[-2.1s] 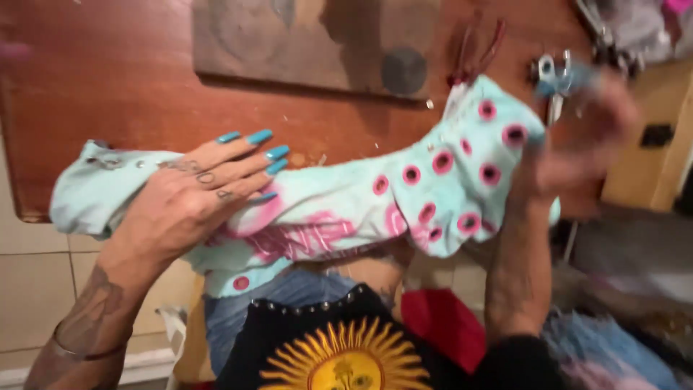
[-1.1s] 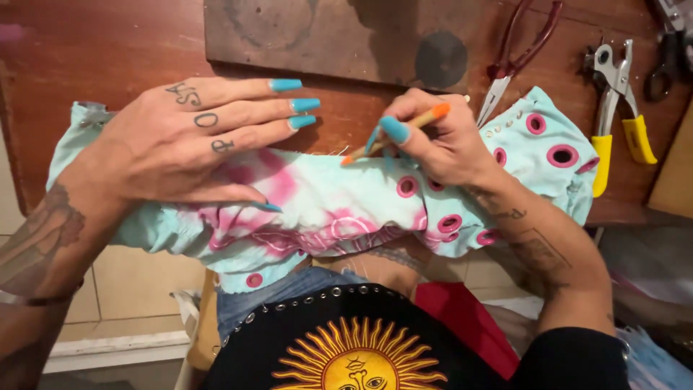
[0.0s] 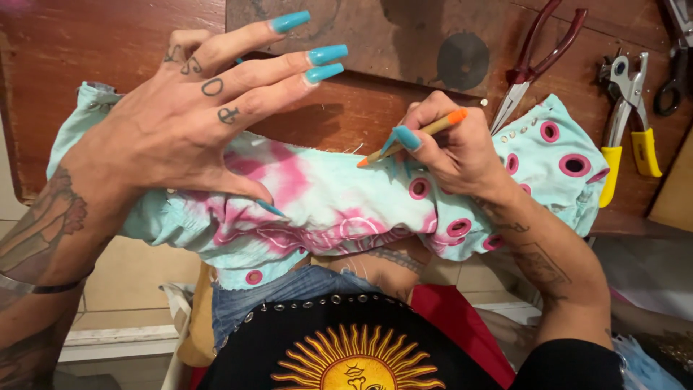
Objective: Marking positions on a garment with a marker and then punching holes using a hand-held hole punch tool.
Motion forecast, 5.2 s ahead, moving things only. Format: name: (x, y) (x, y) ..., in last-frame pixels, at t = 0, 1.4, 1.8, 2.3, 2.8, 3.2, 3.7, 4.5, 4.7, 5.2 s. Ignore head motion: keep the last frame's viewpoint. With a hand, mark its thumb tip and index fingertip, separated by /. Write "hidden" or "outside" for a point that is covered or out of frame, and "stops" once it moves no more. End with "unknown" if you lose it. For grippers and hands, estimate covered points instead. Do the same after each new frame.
mint and pink garment with eyelets: (336, 200) (319, 209) (317, 209) (318, 208) (318, 207) (320, 209) (313, 211) stops
orange-tipped marker pen: (414, 138) (392, 131) (390, 134) (388, 133) (386, 132) (386, 125) (368, 131) (365, 133) (364, 133) (369, 124)
left hand: (280, 207)/(306, 84) (270, 212)/(303, 84) stops
right hand: (405, 132)/(408, 130) (373, 134)/(381, 127) (370, 139)/(373, 133) (369, 138)/(371, 134) (366, 139)/(370, 134) (370, 131)/(366, 122) (349, 137)/(347, 132) (344, 140)/(347, 136) (342, 143)/(346, 137) (350, 126)/(351, 119)

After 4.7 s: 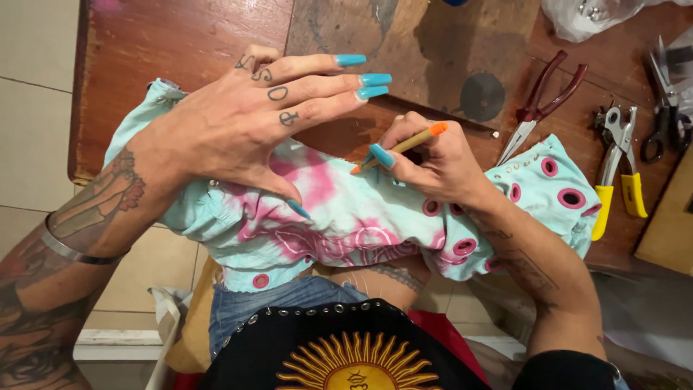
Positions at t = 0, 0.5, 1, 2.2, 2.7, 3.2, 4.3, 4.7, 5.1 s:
mint and pink garment with eyelets: (346, 210) (347, 211) (343, 209) (345, 209) (349, 210) (380, 216) (364, 230) (380, 246) (372, 245)
orange-tipped marker pen: (400, 147) (406, 139) (389, 143) (387, 146) (388, 147) outside (568, 201) stops
left hand: (306, 210)/(358, 98) (304, 211)/(357, 99) (301, 213)/(356, 98) (305, 211)/(357, 100) (306, 212)/(358, 100) (314, 214)/(370, 104) (202, 219)/(133, 167) (179, 149)/(180, 141) (189, 138)/(194, 128)
right hand: (379, 154)/(382, 150) (389, 140)/(390, 134) (373, 148)/(371, 143) (370, 153)/(370, 146) (374, 151)/(372, 148) (654, 217)/(594, 190) (527, 209)/(554, 188) stops

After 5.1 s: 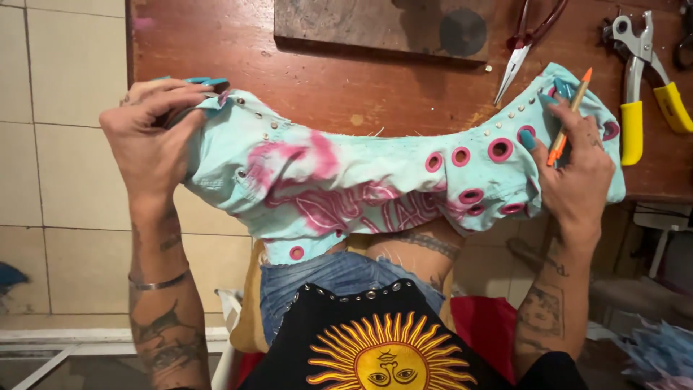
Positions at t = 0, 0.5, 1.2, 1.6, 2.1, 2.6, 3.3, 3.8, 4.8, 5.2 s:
mint and pink garment with eyelets: (368, 182) (367, 180) (329, 183) (316, 157) (299, 156) (302, 156) (302, 156) (305, 156) (310, 164) (307, 187)
orange-tipped marker pen: (570, 116) (569, 116) (364, 79) (332, 97) (335, 98) (334, 100) (334, 99) (331, 98) (382, 55) (613, 257)
left hand: (202, 106)/(202, 93) (208, 95)/(208, 89) (208, 96)/(208, 94) (211, 77)/(211, 74) (211, 75)/(206, 70) (210, 74)/(207, 71) (211, 72)/(207, 70) (212, 72)/(209, 70) (214, 74)/(207, 71) (204, 79)/(207, 74)
right hand: (528, 135)/(550, 104) (527, 135)/(549, 104) (371, 84)/(352, 76) (311, 101)/(306, 95) (314, 106)/(317, 104) (314, 110)/(315, 105) (314, 108)/(316, 105) (309, 107)/(311, 103) (372, 60)/(373, 55) (586, 238)/(597, 231)

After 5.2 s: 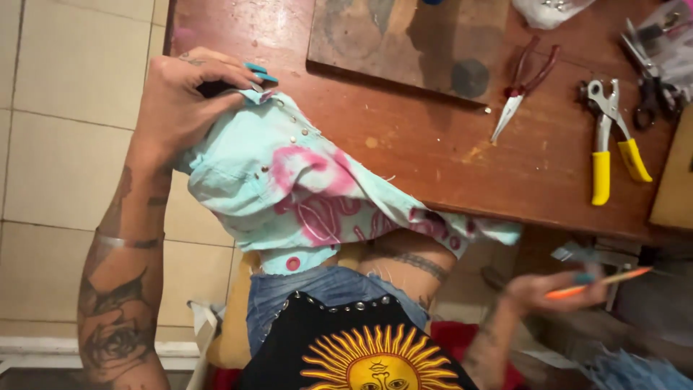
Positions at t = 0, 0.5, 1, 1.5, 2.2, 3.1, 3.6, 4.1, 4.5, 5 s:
mint and pink garment with eyelets: (330, 200) (346, 234) (380, 374) (368, 305) (377, 301) (376, 293) (355, 298) (355, 310) (355, 305) (343, 312)
orange-tipped marker pen: (599, 283) (552, 273) (514, 264) (481, 257) (576, 162) (567, 161) stops
yellow-handled hole punch pliers: (611, 132) (611, 132) (611, 132) (611, 132) (611, 132) (668, 201) (432, 299) (500, 309) (416, 313) (519, 311)
left hand: (247, 91)/(253, 88) (240, 182)/(230, 180) (212, 339)/(202, 350) (307, 255)/(323, 237) (353, 276)/(346, 257) (345, 319)/(344, 316) (351, 333)/(324, 309) (361, 333)/(364, 309) (373, 311)/(377, 289) (393, 342)/(396, 340)
right hand: (574, 265)/(582, 260) (470, 232)/(481, 230) outside (462, 276)/(474, 271) (556, 185)/(585, 167) (564, 229)/(577, 217) (417, 340)/(450, 304) (455, 336)/(485, 308) (412, 326)/(421, 321) (485, 364)/(499, 321)

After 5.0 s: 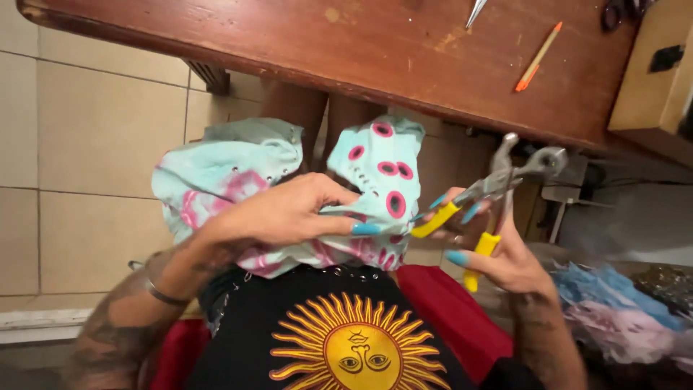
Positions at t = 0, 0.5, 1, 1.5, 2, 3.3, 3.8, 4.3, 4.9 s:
mint and pink garment with eyelets: (303, 206) (278, 205) (241, 209) (236, 199) (253, 209) outside outside outside outside
yellow-handled hole punch pliers: (493, 195) (441, 192) (343, 182) (331, 181) (498, 190) (549, 48) (658, 27) (548, 132) outside
left hand: (361, 233)/(364, 234) (354, 224)/(369, 195) (309, 232)/(324, 216) (291, 224)/(300, 218) (439, 263)/(455, 259) outside outside outside outside
right hand: (458, 254)/(473, 207) (513, 157)/(476, 142) (365, 134)/(331, 135) (342, 135)/(318, 135) (478, 237)/(430, 200) (515, 64)/(528, 55) (613, 51)/(615, 20) (557, 165)/(480, 131) (609, 21)/outside

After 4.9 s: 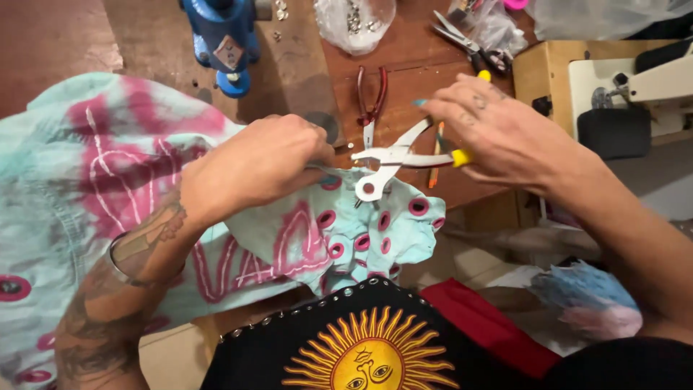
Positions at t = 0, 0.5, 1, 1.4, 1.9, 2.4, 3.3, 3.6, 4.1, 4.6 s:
yellow-handled hole punch pliers: (406, 155) (383, 167) (396, 175) (398, 176) (399, 177) (398, 177) (402, 173) (396, 162) (386, 166) (387, 168)
left hand: (329, 180)/(325, 175) (319, 178)/(324, 178) (328, 183)/(333, 177) (330, 182)/(332, 178) (328, 181)/(334, 179) (329, 182)/(335, 180) (322, 159)/(319, 157) (319, 160)/(321, 160) stops
right hand: (463, 161)/(429, 104) (429, 149)/(400, 115) (444, 178)/(417, 130) (445, 177)/(422, 133) (444, 176)/(426, 135) (438, 171)/(427, 136) (438, 151)/(439, 140) (423, 146)/(412, 119) (408, 149)/(405, 125) (414, 151)/(410, 125)

